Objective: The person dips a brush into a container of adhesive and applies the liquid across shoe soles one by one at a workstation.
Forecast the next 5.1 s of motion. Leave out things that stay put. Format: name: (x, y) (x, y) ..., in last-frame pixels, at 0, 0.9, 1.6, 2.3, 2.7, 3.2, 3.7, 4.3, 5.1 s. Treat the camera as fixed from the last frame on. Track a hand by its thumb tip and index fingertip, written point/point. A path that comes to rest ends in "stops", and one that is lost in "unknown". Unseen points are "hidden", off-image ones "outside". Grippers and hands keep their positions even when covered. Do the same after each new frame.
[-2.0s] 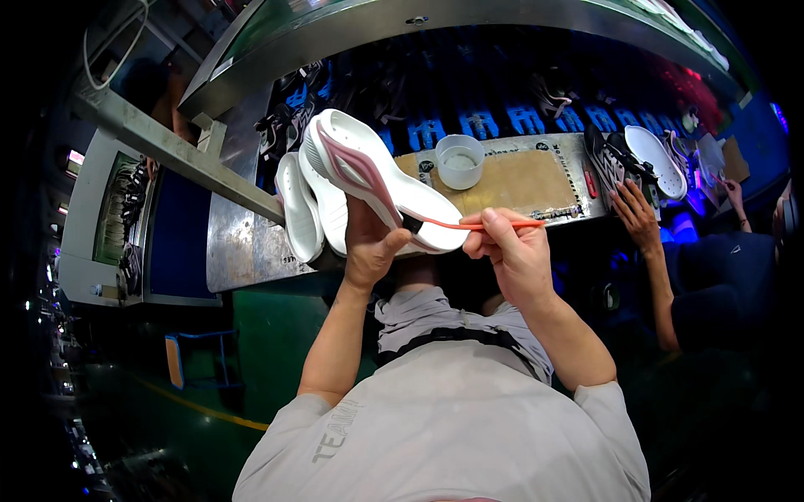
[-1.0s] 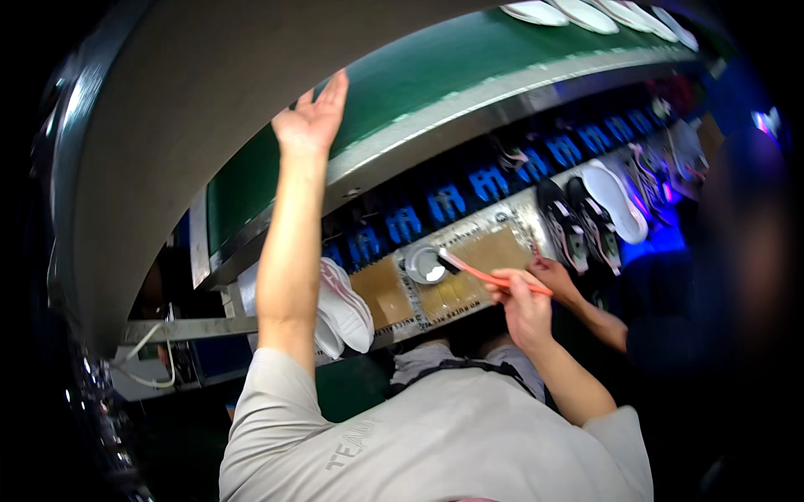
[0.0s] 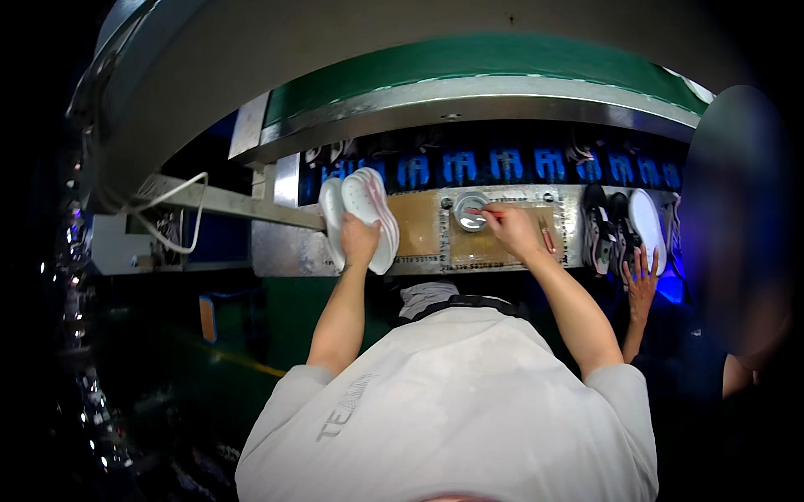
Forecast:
orange-handled brush: (491, 213) (505, 211) (472, 228) (484, 236) (479, 265) (504, 180) (532, 212) (489, 211) (486, 209)
white and pink shoe sole: (364, 218) (382, 231) (377, 205) (392, 234) (399, 216) (386, 195) hidden hidden hidden
white and pink shoe sole: hidden (401, 213) (401, 213) (401, 213) (401, 213) (401, 213) (401, 213) (403, 211) (437, 232)
left hand: (378, 223)/(349, 217) (356, 235)/(393, 215) (367, 221)/(379, 186) (440, 251)/(404, 181) (442, 221)/(411, 173) (401, 217)/(406, 193) (293, 46)/(298, 46) (413, 222)/(397, 226) (426, 234)/(409, 243)
right hand: (482, 213)/(483, 211) (505, 213)/(501, 209) (483, 231)/(473, 225) (497, 228)/(478, 234) (487, 249)/(461, 267) (535, 175)/(503, 177) (539, 211)/(529, 206) (486, 209)/(492, 212) (486, 205)/(487, 209)

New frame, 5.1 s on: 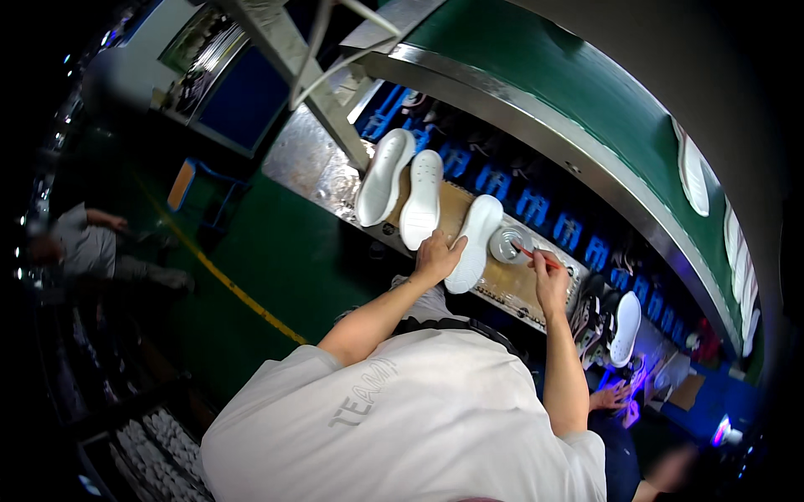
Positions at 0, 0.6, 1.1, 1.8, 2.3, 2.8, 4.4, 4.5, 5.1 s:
orange-handled brush: (533, 256) (537, 262) (537, 258) (546, 254) (550, 273) (553, 278) (586, 303) (570, 289) (523, 258)
white and pink shoe sole: (474, 243) (464, 235) (456, 228) (480, 228) (478, 205) (439, 217) (569, 215) hidden hidden
white and pink shoe sole: (422, 200) (422, 200) (422, 200) (422, 200) (422, 200) (422, 200) (422, 200) (422, 200) (408, 192)
left hand: (466, 240)/(442, 236) (454, 253)/(443, 222) (462, 262)/(458, 239) (465, 288)/(493, 241) (472, 284)/(498, 226) (494, 275)/(496, 177) (502, 116)/(569, 157) (556, 85)/(555, 65) (415, 213)/(390, 177)
right hand: (537, 254)/(533, 256) (541, 261)/(538, 259) (539, 259)/(539, 254) (553, 265)/(550, 250) (554, 276)/(551, 261) (558, 284)/(547, 274) (595, 307)/(584, 294) (577, 292)/(568, 282) (520, 256)/(520, 253)

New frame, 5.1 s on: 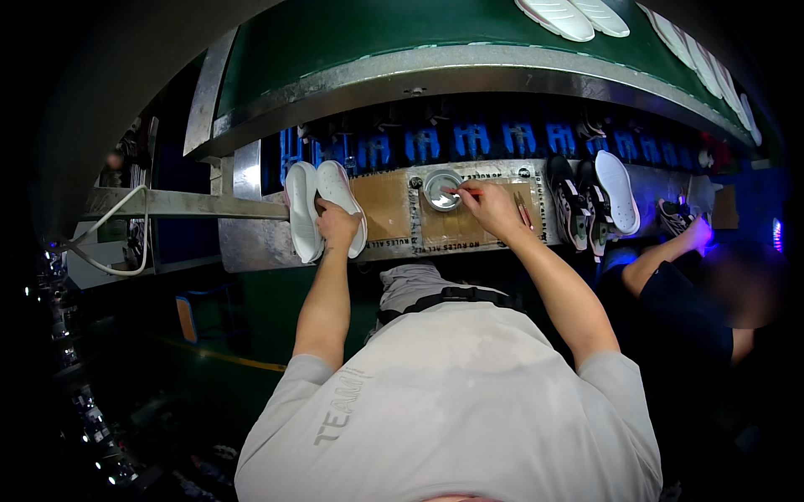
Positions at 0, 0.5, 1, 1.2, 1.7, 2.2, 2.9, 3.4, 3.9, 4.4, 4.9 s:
orange-handled brush: (465, 192) (472, 191) (473, 194) (467, 198) (452, 198) (466, 220) (460, 218) (461, 293) (468, 270) (533, 198) (517, 196)
white and pink shoe sole: (340, 205) (370, 222) (360, 221) (351, 215) (379, 205) (340, 189) (344, 282) (350, 237) (364, 223) (391, 206) hidden
left hand: (357, 218)/(317, 204) (367, 235)/(359, 234) (344, 246)/(370, 229) (334, 237)/(360, 215) (383, 245)/(395, 201) (361, 251)/(376, 192) (310, 231)/(334, 168) (380, 164)/(321, 169) (353, 173)/(324, 148) (379, 263)/(398, 203) (399, 87)/(412, 67)
right hand: (459, 193)/(461, 189) (471, 191)/(470, 188) (471, 195)/(469, 192) (470, 198)/(467, 196) (456, 201)/(448, 194) (473, 227)/(462, 217) (474, 223)/(457, 216) (474, 299)/(456, 289) (488, 245)/(447, 272) (552, 197)/(531, 195) (528, 194)/(513, 192)

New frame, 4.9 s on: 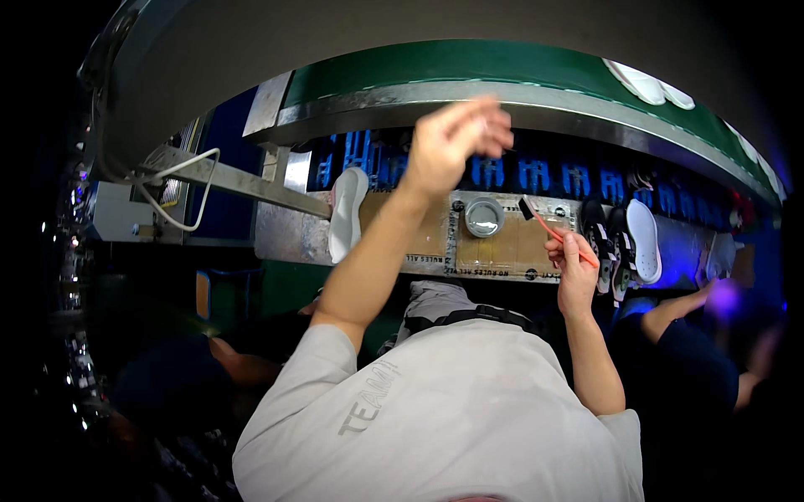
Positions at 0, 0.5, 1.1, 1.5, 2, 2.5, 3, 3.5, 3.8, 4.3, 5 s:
orange-handled brush: (558, 235) (526, 230) (503, 217) (534, 201) (512, 202) (504, 201) (503, 244) (516, 227) (510, 244) (500, 261) (586, 232)
white and pink shoe sole: (348, 215) (345, 213) (395, 233) (407, 262) (414, 280) (415, 254) (394, 199) (353, 221) (383, 264) (381, 256) (420, 135)
left hand: (474, 115)/(486, 98) (361, 217)/(335, 209) (387, 229)/(393, 212) (383, 235)/(427, 219) (401, 240)/(459, 258) (390, 230)/(434, 207) (373, 212)/(397, 162) (406, 266)/(364, 170) (434, 274)/(384, 217) (426, 272)/(384, 220) (401, 87)/(474, 95)
right hand: (568, 235)/(554, 231) (528, 230)/(524, 231) (500, 216)/(501, 215) (538, 205)/(531, 200) (521, 201)/(509, 201) (512, 198)/(502, 200) (516, 243)/(502, 239) (526, 221)/(512, 225) (527, 234)/(507, 237) (522, 249)/(500, 256) (605, 237)/(589, 227)

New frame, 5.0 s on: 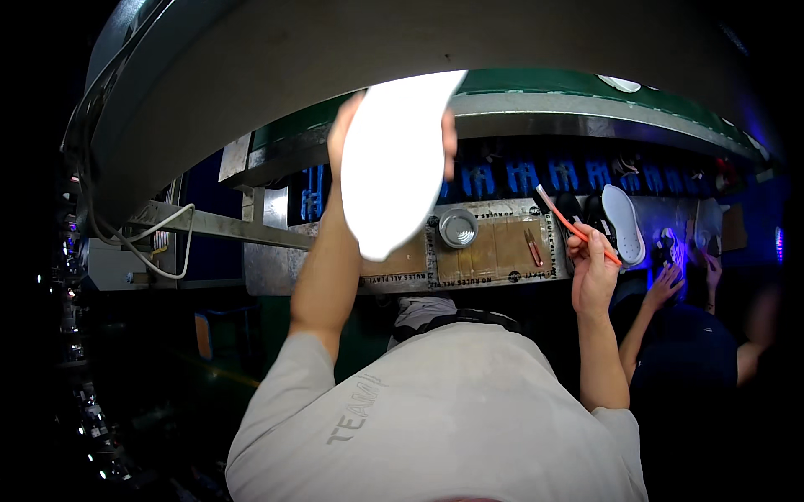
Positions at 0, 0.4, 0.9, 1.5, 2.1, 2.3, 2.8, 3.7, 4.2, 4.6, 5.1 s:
orange-handled brush: (575, 230) (526, 240) (484, 227) (483, 229) (474, 221) (478, 214) (471, 211) (480, 251) (474, 263) (467, 291) (490, 244)
white and pink shoe sole: (326, 252) (326, 252) (339, 250) (362, 264) (390, 291) (387, 291) (381, 274) (317, 226) (324, 321) (342, 319) (332, 257)
left hand: (370, 112)/(446, 110) (408, 159)/(431, 161) (348, 251)/(327, 243) (344, 253)/(379, 236) (375, 257)/(425, 265) (373, 260)/(425, 270) (365, 260)/(404, 229) (339, 272)/(329, 195) (393, 325)/(330, 257) (399, 308)/(322, 293) (357, 293)/(347, 224)
right hand: (595, 232)/(577, 224) (533, 236)/(523, 236) (478, 227)/(477, 225) (484, 230)/(481, 224) (477, 225)/(467, 227) (480, 212)/(472, 215) (472, 209)/(465, 212) (480, 246)/(471, 249) (482, 253)/(467, 258) (476, 276)/(459, 283) (522, 232)/(490, 240)

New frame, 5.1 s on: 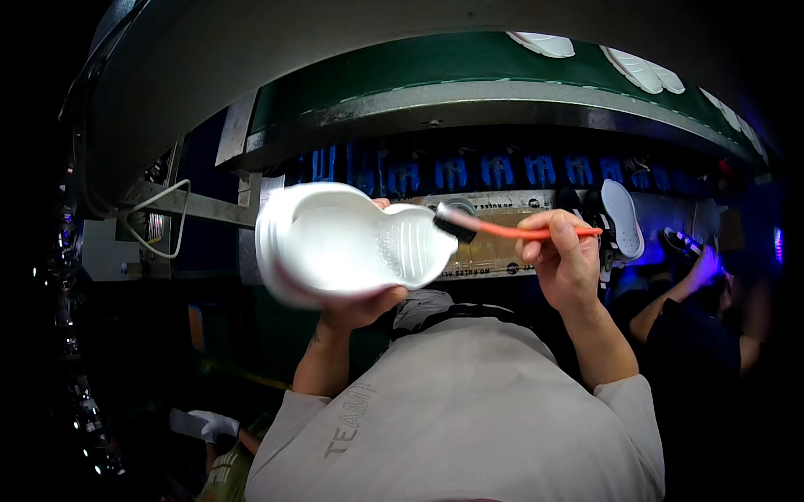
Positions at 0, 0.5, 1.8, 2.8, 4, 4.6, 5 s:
orange-handled brush: (518, 233) (577, 235) (467, 207) (454, 222) stops
left hand: (380, 286)/(367, 208) (323, 3)/outside (357, 72)/(337, 60) (361, 162)/(347, 140) (442, 313)/(424, 292) stops
right hand: (559, 222)/(524, 229) (598, 235)/(578, 229) (464, 236)/(465, 211) (490, 339)/(489, 329) (488, 347)/(483, 341) (490, 341)/(486, 337) (490, 338)/(487, 335)

